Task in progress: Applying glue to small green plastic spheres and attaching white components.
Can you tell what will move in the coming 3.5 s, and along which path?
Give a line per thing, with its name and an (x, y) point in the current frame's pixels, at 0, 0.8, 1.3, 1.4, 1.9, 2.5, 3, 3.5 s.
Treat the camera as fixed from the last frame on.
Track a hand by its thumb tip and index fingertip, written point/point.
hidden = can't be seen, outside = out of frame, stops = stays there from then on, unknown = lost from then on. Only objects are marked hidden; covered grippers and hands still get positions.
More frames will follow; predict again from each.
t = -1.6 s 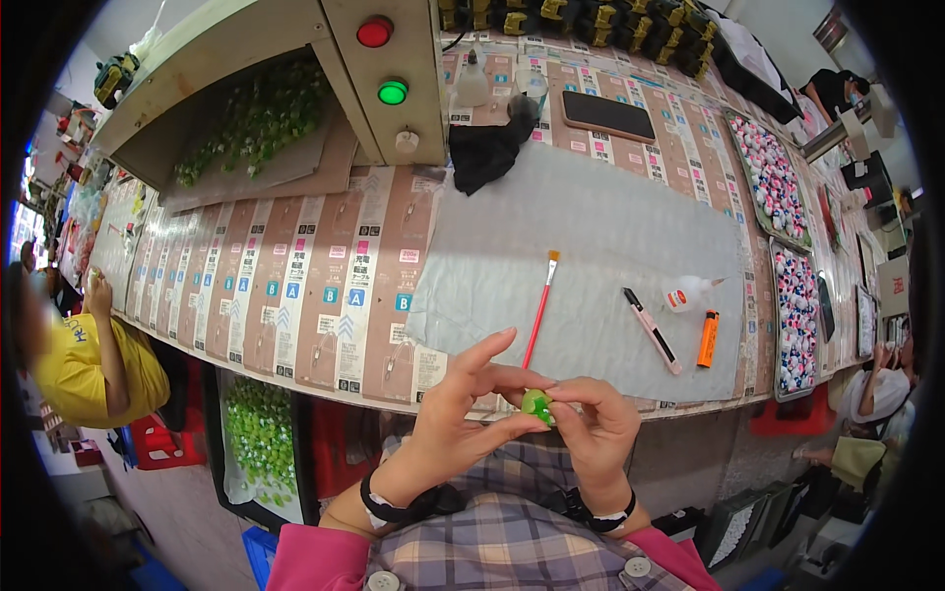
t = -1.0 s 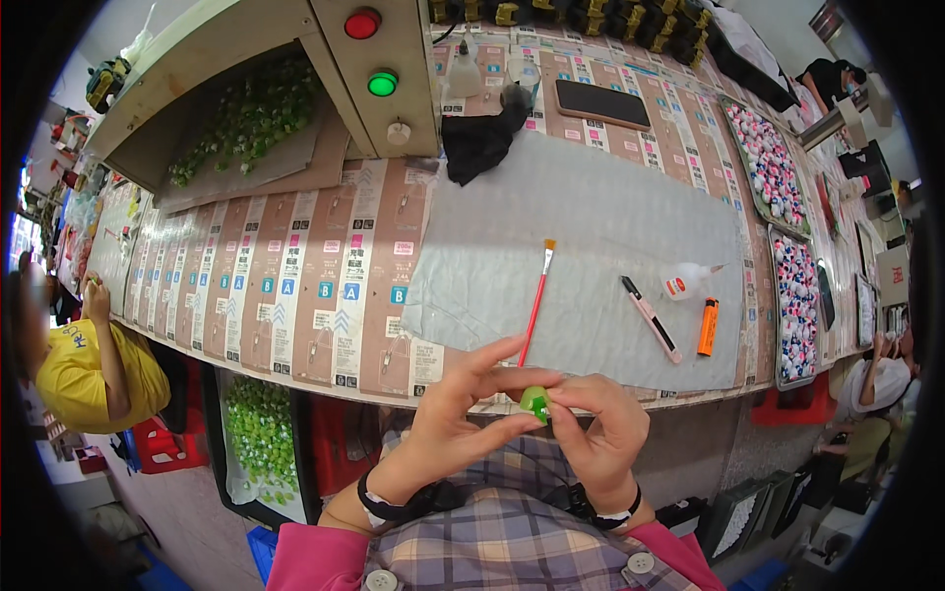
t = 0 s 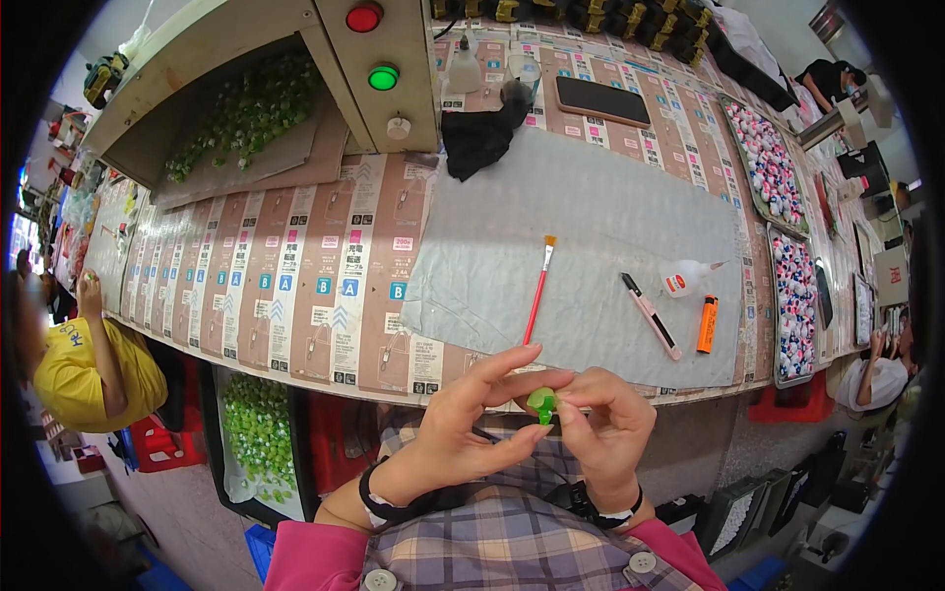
small green and white plastic toy: (543, 403) (536, 396) (512, 381) (510, 382) (514, 396) (520, 418) (527, 408) (523, 397)
pink utility knife with black tip: (651, 316) (651, 316) (645, 311) (650, 322) (579, 407) hidden hidden hidden
left hand: (539, 434)/(536, 347) (538, 422)/(527, 330) (514, 405)/(505, 332) (514, 408)/(508, 340) (511, 418)/(511, 337) (509, 424)/(531, 367) (508, 417)/(534, 392) (503, 408)/(528, 377)
right hand: (558, 408)/(563, 399) (587, 376)/(584, 374) (646, 315)/(648, 287) (642, 327)/(643, 295) (557, 411)/(548, 359) (527, 434)/(520, 395) (528, 419)/(535, 388) (538, 413)/(529, 367)

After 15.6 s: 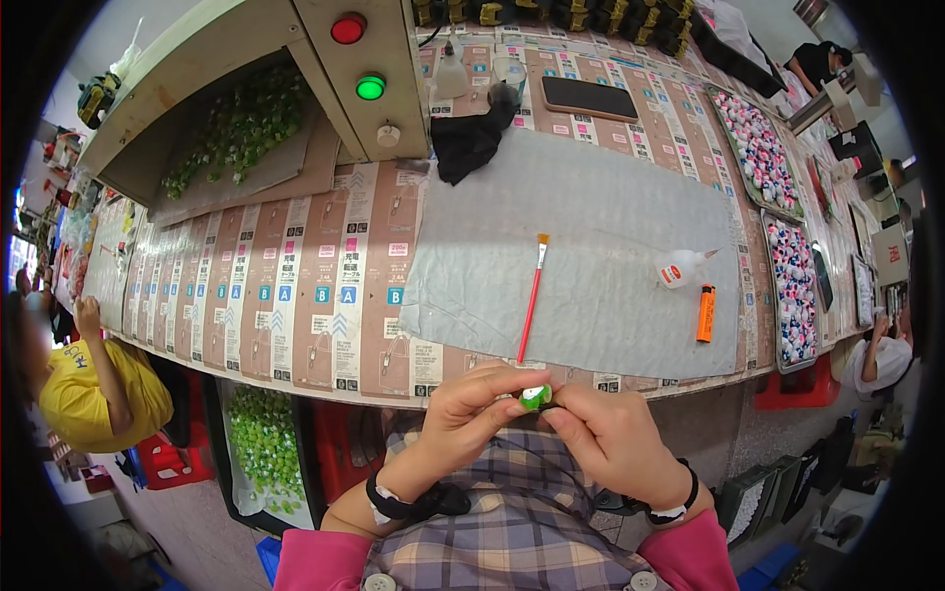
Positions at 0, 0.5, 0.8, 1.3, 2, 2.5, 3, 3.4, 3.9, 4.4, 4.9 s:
right hand: (548, 419)/(548, 403) (550, 417)/(550, 402) (550, 417)/(547, 403) (555, 416)/(550, 406) (545, 427)/(548, 366) stops

